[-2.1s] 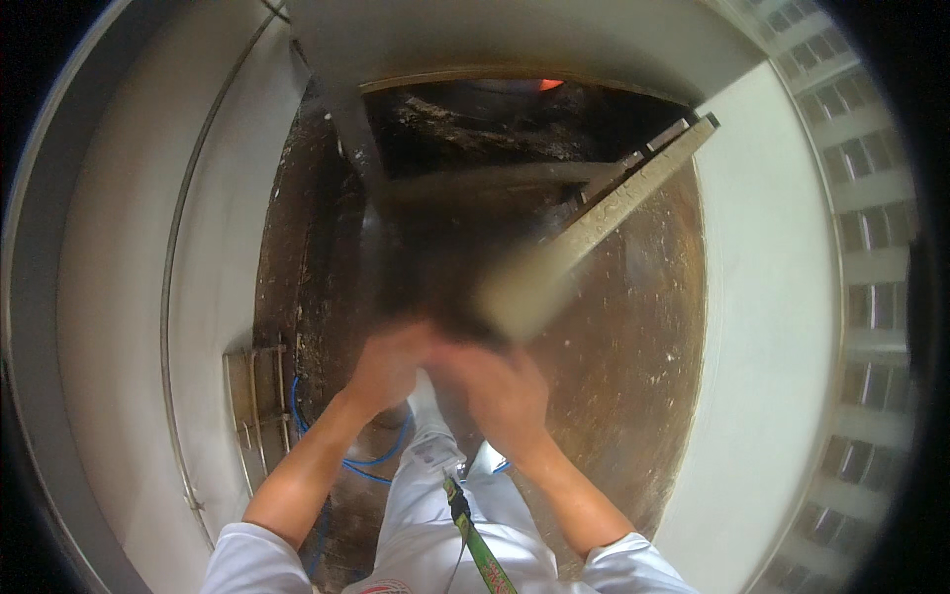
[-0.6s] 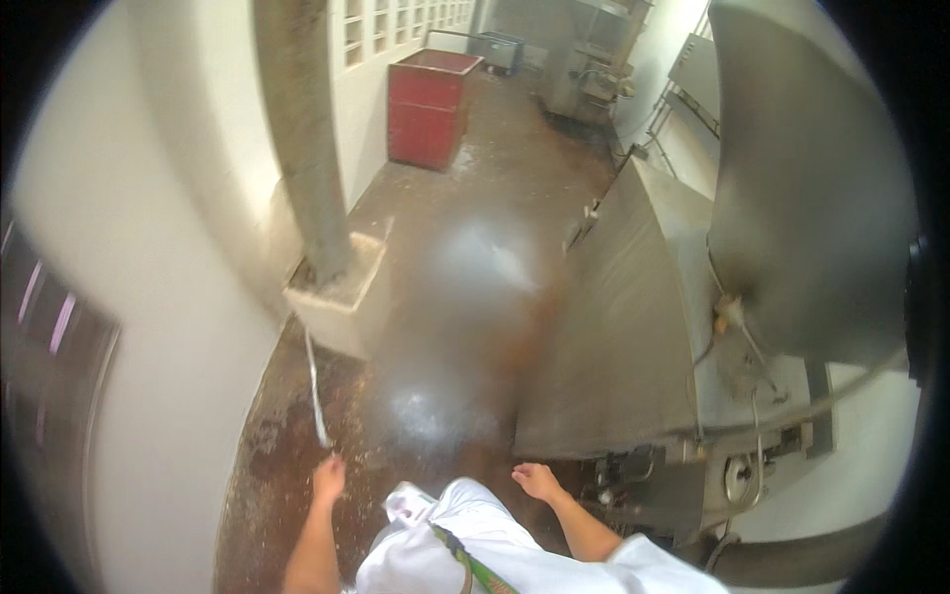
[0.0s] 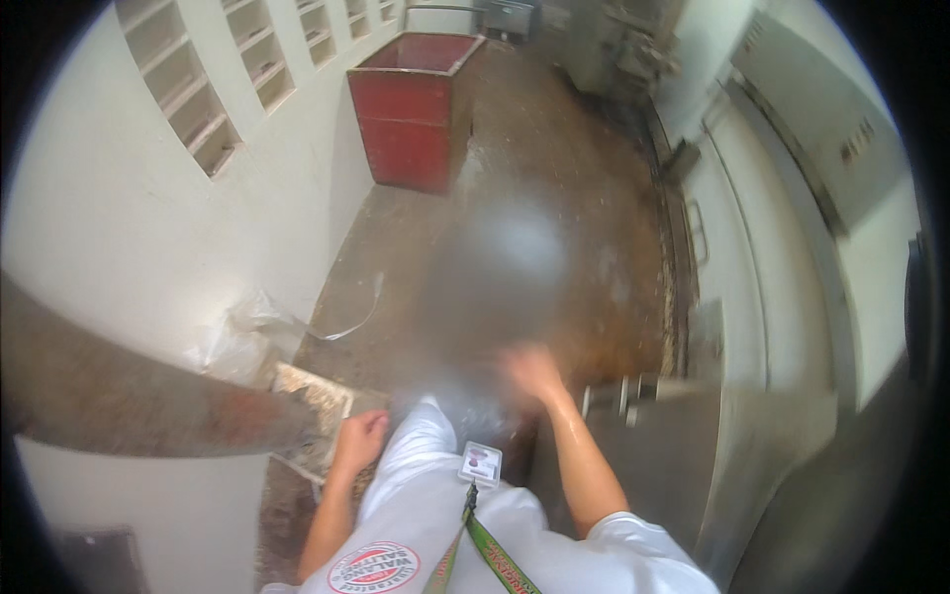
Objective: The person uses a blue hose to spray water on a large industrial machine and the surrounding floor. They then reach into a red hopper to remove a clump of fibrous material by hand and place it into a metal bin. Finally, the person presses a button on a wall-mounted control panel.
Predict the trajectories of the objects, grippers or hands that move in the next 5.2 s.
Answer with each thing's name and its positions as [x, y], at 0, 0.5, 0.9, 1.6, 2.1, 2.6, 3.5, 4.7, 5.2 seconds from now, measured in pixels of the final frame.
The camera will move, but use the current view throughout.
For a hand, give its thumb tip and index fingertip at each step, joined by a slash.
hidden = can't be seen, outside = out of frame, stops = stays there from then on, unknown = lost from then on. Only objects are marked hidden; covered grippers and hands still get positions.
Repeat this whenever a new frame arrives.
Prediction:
tan plastic scoop: hidden hidden [399, 142] [399, 142] [399, 142] [399, 142] [405, 151] [420, 143] [416, 129]
left hand: [383, 414]/[382, 408] [447, 128]/[447, 128] [462, 75]/[459, 77] [452, 82]/[450, 84] [455, 80]/[450, 79] [440, 73]/[439, 75] [446, 71]/[440, 70] stops
right hand: [501, 350]/[502, 341] [558, 162]/[558, 164] [505, 51]/[504, 53] [419, 96]/[416, 99] [415, 141]/[411, 143] [411, 97]/[407, 99] [406, 154]/[394, 157] [427, 145]/[423, 145] [426, 134]/[419, 133]

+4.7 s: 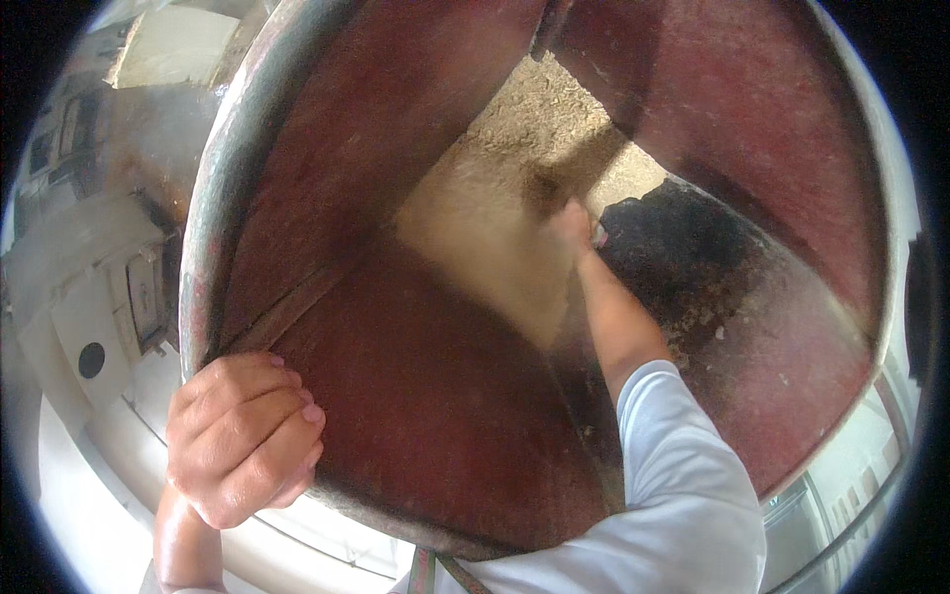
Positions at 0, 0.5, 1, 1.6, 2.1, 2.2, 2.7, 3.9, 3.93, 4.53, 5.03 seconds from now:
tan plastic scoop: [555, 199] [557, 191] [596, 141] [579, 187] [526, 248] [502, 250] [496, 249] hidden hidden hidden hidden
left hand: [305, 419]/[309, 419] [299, 421]/[306, 420] [298, 417]/[306, 419] [295, 416]/[304, 411] [300, 408]/[308, 405] [300, 413]/[307, 407] [309, 396]/[313, 390] [67, 349]/[68, 343] [64, 344]/[67, 339] [57, 293]/[60, 292] unknown
right hand: [554, 216]/[565, 209] [549, 217]/[564, 202] [606, 175]/[606, 166] [571, 235]/[576, 219] [538, 258]/[549, 251] [519, 248]/[529, 247] [546, 244]/[548, 224] unknown

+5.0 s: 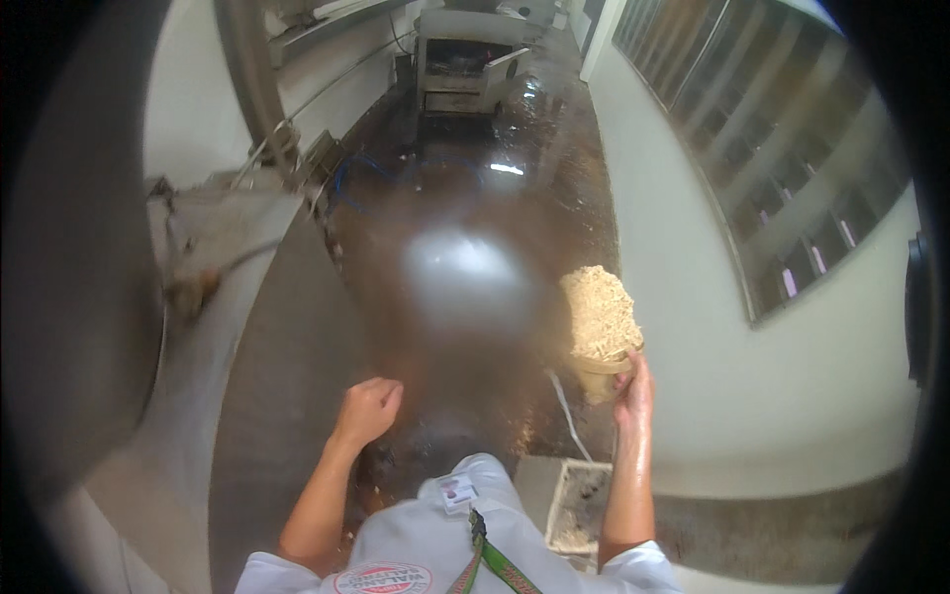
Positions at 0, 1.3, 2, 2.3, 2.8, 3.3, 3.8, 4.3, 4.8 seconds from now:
tan plastic scoop: [600, 328] [455, 47] [480, 54] [491, 56] [482, 57] [460, 58] [483, 58] [464, 61] [459, 49]
left hand: [397, 390]/[399, 386] [418, 57]/[419, 58] [401, 68]/[401, 69] [397, 84]/[396, 86] [393, 87]/[392, 89] [392, 82]/[391, 84] [396, 82]/[395, 84] [394, 80]/[393, 81] [413, 47]/[413, 48]
right hand: [632, 352]/[627, 352] [467, 47]/[466, 52] [481, 54]/[484, 57] [490, 54]/[496, 51] [481, 53]/[486, 49] [463, 43]/[467, 43] [488, 43]/[491, 44] [471, 52]/[469, 53] [464, 52]/[464, 56]

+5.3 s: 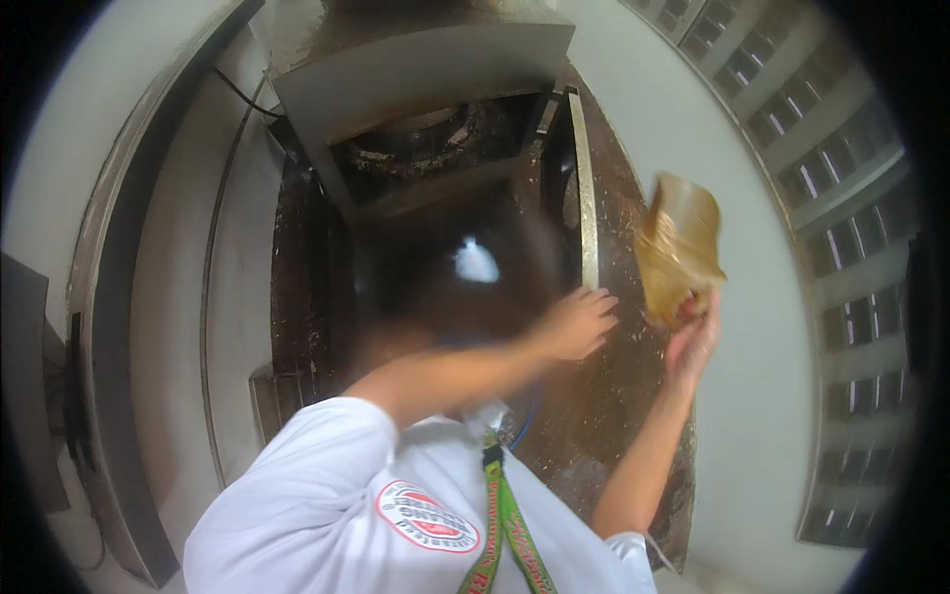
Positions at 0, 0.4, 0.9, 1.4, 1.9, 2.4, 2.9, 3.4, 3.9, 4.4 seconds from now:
tan plastic scoop: [678, 249] [715, 324] [506, 247] [354, 224] [370, 222] [376, 215] [367, 207] [361, 234] [402, 445] outside
steel smoke generator door with round hole: [573, 200] [568, 196] [461, 170] [427, 150] [443, 153] [400, 167] stops
left hand: [604, 341]/[610, 322] [575, 329]/[573, 321] [350, 213]/[347, 212] [325, 175]/[326, 168] [338, 196]/[340, 196] [334, 213]/[343, 222] [334, 227]/[332, 222] [352, 463]/[356, 468] [550, 535]/[546, 534] [690, 570]/[686, 569]
right hand: [717, 293]/[704, 284] [734, 361]/[726, 355] [556, 259]/[552, 228] [390, 191]/[382, 161] [403, 183]/[389, 159] [406, 180]/[390, 158] [399, 183]/[382, 159] [390, 204]/[378, 190] [397, 380]/[353, 380] outside

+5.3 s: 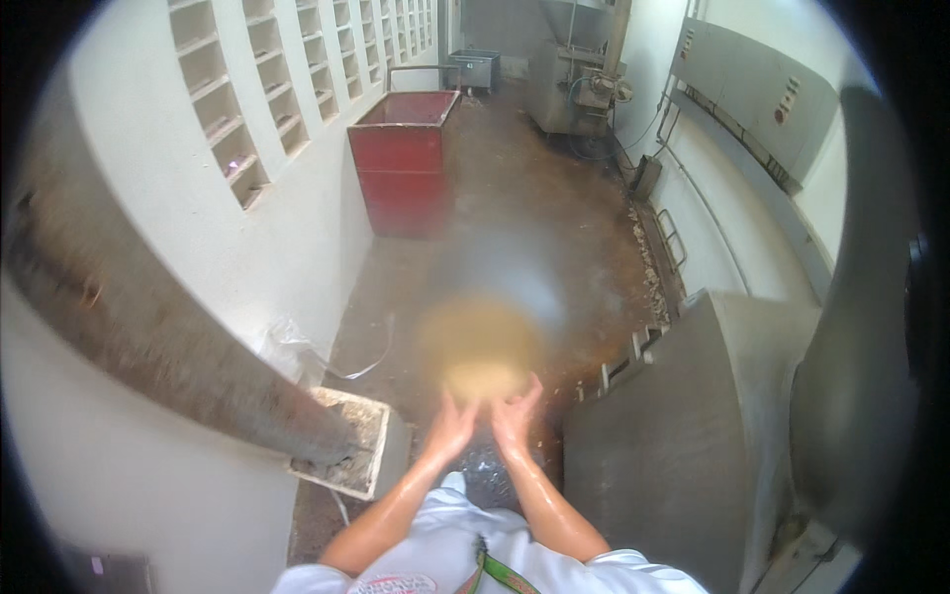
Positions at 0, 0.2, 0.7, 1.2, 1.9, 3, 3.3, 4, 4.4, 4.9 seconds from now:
tan plastic scoop: [481, 349] [478, 250] [429, 106] [452, 110] hidden hidden hidden hidden hidden hidden
left hand: [473, 399]/[438, 382] [469, 306]/[446, 295] [423, 122]/[413, 122] [467, 136]/[468, 135] [554, 404]/[552, 404] outside outside outside outside outside
right hand: [490, 383]/[531, 370] [488, 289]/[523, 280] [463, 146]/[468, 140] [469, 402]/[465, 408] outside unknown

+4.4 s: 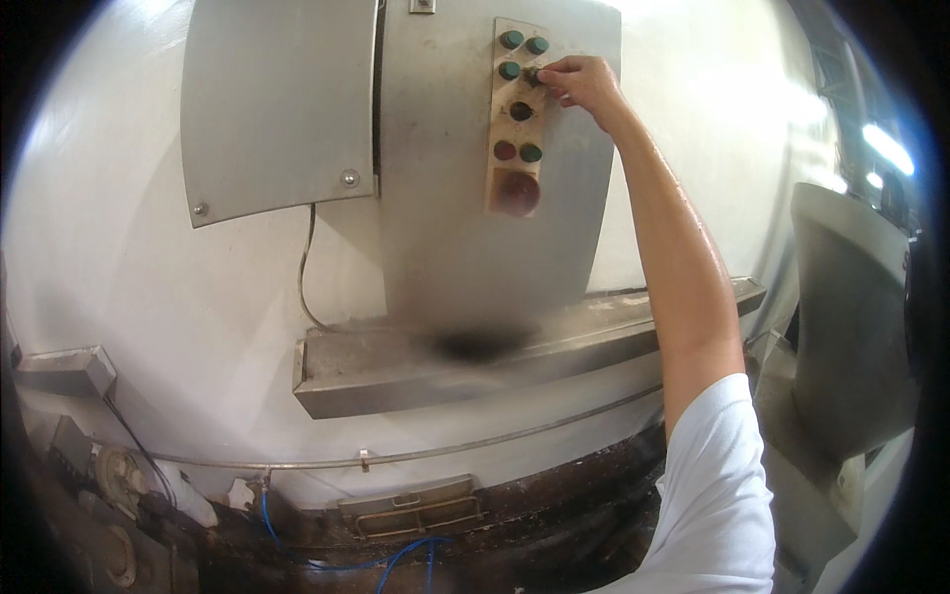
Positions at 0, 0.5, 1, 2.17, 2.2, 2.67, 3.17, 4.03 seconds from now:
right hand: [539, 73]/[545, 74] [546, 62]/[540, 57] outside unknown

